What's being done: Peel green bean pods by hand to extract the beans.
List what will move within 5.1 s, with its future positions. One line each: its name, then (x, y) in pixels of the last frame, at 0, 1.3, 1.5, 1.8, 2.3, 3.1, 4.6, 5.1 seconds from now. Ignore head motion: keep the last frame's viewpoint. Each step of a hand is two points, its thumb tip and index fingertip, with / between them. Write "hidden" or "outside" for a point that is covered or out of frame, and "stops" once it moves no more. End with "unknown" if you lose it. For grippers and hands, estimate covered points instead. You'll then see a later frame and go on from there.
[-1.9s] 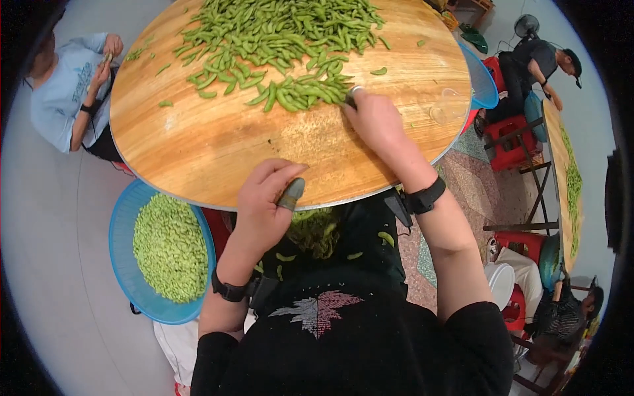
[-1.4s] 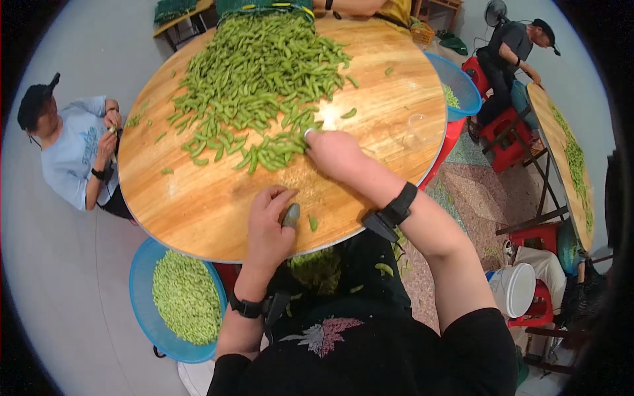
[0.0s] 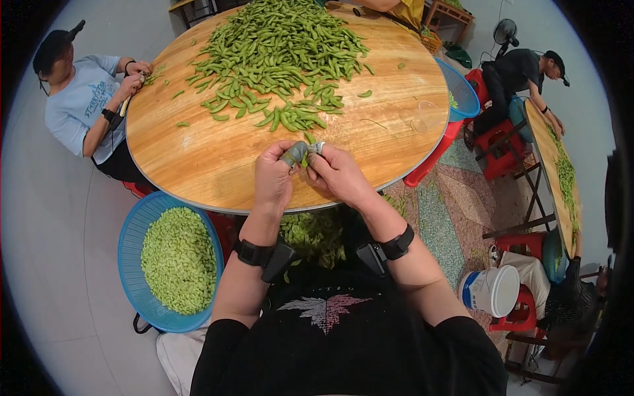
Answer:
green bean pod: (306, 156) hidden hidden (326, 183) hidden hidden hidden hidden
green bean pod: hidden (313, 138) (315, 138) (317, 134) (314, 168) (306, 156) (330, 165) (330, 165)
long green bean pod: hidden hidden hidden hidden hidden hidden (314, 115) (305, 140)
left hand: (298, 149)/(297, 144) (297, 192)/(308, 176) (294, 197)/(306, 175) (302, 201)/(314, 180) (288, 160)/(289, 158) (291, 155)/(296, 148) (298, 168)/(299, 162) (288, 153)/(294, 141)
right hand: (311, 157)/(315, 172) (319, 151)/(327, 153) (314, 153)/(325, 153) (316, 150)/(323, 153) (311, 175)/(312, 190) (312, 163)/(307, 172) (343, 131)/(336, 136) (317, 146)/(313, 153)

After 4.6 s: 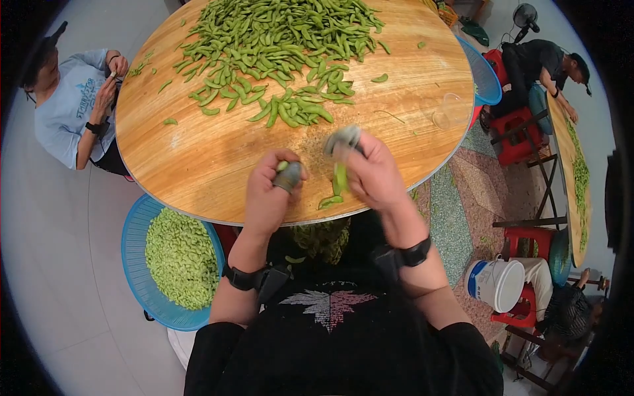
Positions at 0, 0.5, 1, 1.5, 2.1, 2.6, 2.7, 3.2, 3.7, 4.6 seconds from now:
long green bean pod: (321, 113) (310, 137) (302, 163) (303, 162) (301, 160) (323, 169) (325, 172) (322, 172) (341, 187) hidden
short curved green bean pod: (379, 78) (379, 78) (379, 78) (379, 78) (379, 78) (379, 78) (379, 78) (379, 78) (383, 80) (317, 168)
handful of shelled beans: (282, 166) hidden hidden hidden hidden hidden hidden (301, 172) (283, 179) hidden
left hand: (302, 172)/(303, 166) (290, 156)/(297, 140) (299, 154)/(294, 155) (320, 175)/(313, 170) (303, 162)/(304, 138) (311, 179)/(314, 146) (314, 177)/(326, 150) (313, 184)/(315, 167) (276, 157)/(287, 160) (308, 161)/(303, 154)
right hand: (356, 134)/(347, 138) (325, 145)/(320, 152) (321, 176)/(327, 191) (323, 180)/(324, 186) (329, 156)/(332, 163) (325, 152)/(320, 150) (325, 151)/(322, 150) (328, 144)/(325, 144) (394, 80)/(393, 78) (330, 169)/(332, 184)

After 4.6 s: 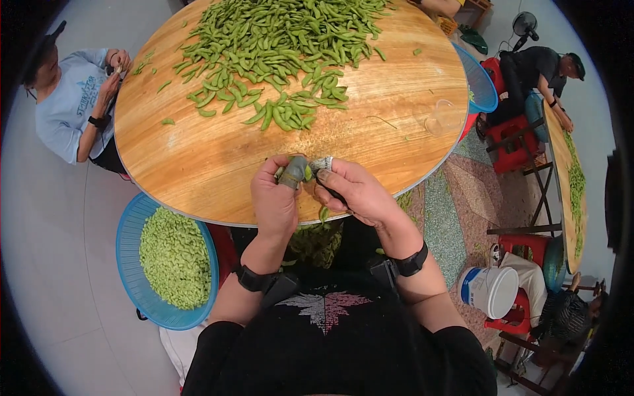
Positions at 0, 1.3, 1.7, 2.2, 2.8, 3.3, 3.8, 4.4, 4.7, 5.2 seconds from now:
short curved green bean pod: (307, 172) (302, 184) (302, 181) (296, 169) (311, 154) (301, 161) (307, 177) (324, 193) hidden hidden
green bean pod: hidden hidden hidden hidden hidden hidden (314, 134) (317, 146) (318, 183) (319, 194)
left hand: (299, 165)/(294, 159) (300, 169)/(308, 161) (296, 163)/(300, 154) (287, 162)/(291, 149) (300, 167)/(302, 151) (304, 172)/(305, 161) (303, 190)/(309, 173) (295, 185)/(299, 171) (305, 180)/(309, 170) (307, 187)/(312, 177)
right hand: (320, 174)/(322, 189) (313, 179)/(317, 179) (313, 172)/(318, 171) (310, 163)/(315, 161) (323, 152)/(329, 151) (320, 154)/(322, 156) (328, 158)/(328, 150) (323, 151)/(333, 139) (326, 180)/(322, 189) (330, 191)/(321, 196)

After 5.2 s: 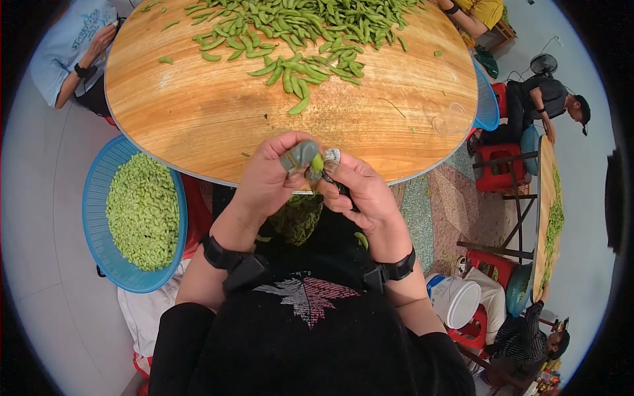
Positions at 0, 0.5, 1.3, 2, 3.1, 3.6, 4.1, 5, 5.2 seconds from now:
green bean pod: (317, 162) (307, 163) (316, 182) hidden hidden hidden hidden hidden hidden
green bean pod: (299, 105) (299, 105) (297, 105) (303, 147) (285, 159) (318, 188) hidden hidden hidden
green bean pod: hidden hidden hidden (310, 110) (310, 110) (306, 116) (306, 120) (294, 156) (279, 144)
handful of shelled beans: hidden hidden hidden hidden (275, 159) (271, 150) (267, 141) hidden hidden
left hand: (307, 152)/(315, 142) (304, 149)/(308, 141) (284, 171)/(305, 152) (296, 149)/(298, 142) (303, 163)/(300, 150) (287, 176)/(299, 163) (286, 142)/(288, 125) (293, 157)/(292, 146) (291, 145)/(294, 139)
right hand: (330, 161)/(320, 165) (323, 158)/(311, 169) (315, 112)/(321, 110) (324, 156)/(310, 168) (316, 160)/(315, 172) (318, 123)/(320, 115) (310, 125)/(318, 127) (305, 160)/(306, 172) (306, 154)/(308, 158)

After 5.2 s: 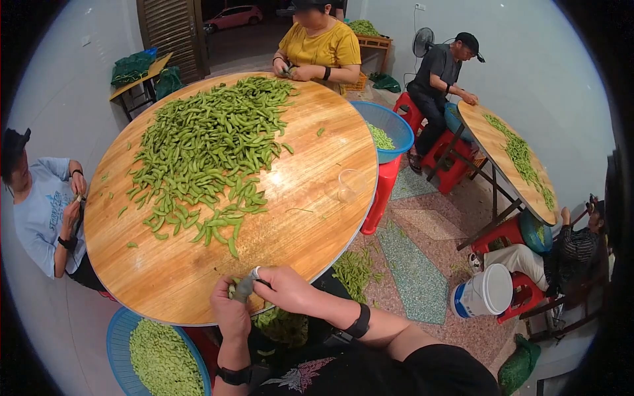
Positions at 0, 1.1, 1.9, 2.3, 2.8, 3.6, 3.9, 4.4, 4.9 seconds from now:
green bean pod: (235, 285) (277, 298) hidden hidden hidden hidden hidden hidden hidden
green bean pod: (232, 247) (230, 246) (240, 294) (246, 299) (238, 287) (248, 296) (263, 309) (291, 336) hidden
short green bean pod: hidden hidden hidden hidden (234, 230) (236, 245) (241, 243) (241, 243) (238, 282)
left hand: (242, 283)/(242, 277) (154, 363)/(146, 350) (242, 297)/(240, 291) (236, 293)/(236, 296) (250, 289)/(245, 284) (241, 301)/(242, 286) (257, 303)/(252, 286) (216, 294)/(209, 289) (229, 283)/(235, 272)
right hand: (255, 284)/(259, 286) (234, 252)/(246, 246) (252, 289)/(252, 295) (254, 298)/(255, 307) (257, 287)/(261, 294) (242, 269)/(249, 261) (261, 294)/(261, 294) (256, 295)/(251, 290) (248, 278)/(253, 284)

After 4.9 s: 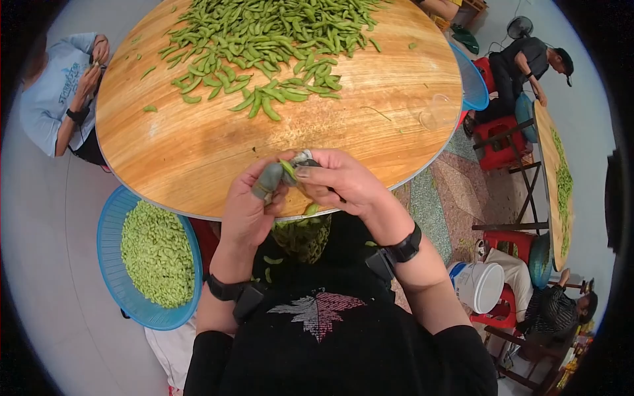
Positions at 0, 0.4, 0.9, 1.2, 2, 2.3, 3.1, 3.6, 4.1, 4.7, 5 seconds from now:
short green bean pod: (288, 169) (295, 180) (285, 173) (276, 167) hidden hidden hidden hidden hidden hidden hidden
green bean pod: (270, 109) (270, 109) (270, 109) (270, 109) (294, 176) (292, 176) (285, 162) (291, 151) (294, 137) (331, 176) (337, 203)
small bunch of green bean pods: hidden hidden hidden hidden hidden hidden hidden (323, 92) (323, 92) (326, 88) (314, 115)
left hand: (273, 169)/(284, 155) (285, 169)/(285, 163) (293, 181)/(292, 170) (278, 175)/(277, 161) (297, 184)/(295, 162) (281, 166)/(290, 158) (300, 161)/(301, 154) (291, 154)/(300, 136) (293, 152)/(297, 141) (315, 178)/(328, 157) (306, 159)/(309, 140)
right hand: (300, 168)/(302, 177) (309, 181)/(312, 195) (307, 182)/(310, 195) (292, 160)/(298, 178) (303, 172)/(307, 183) (315, 164)/(304, 178) (311, 168)/(309, 179) (305, 165)/(316, 164) (304, 162)/(319, 161) (336, 94)/(348, 90) (332, 121)/(339, 128)

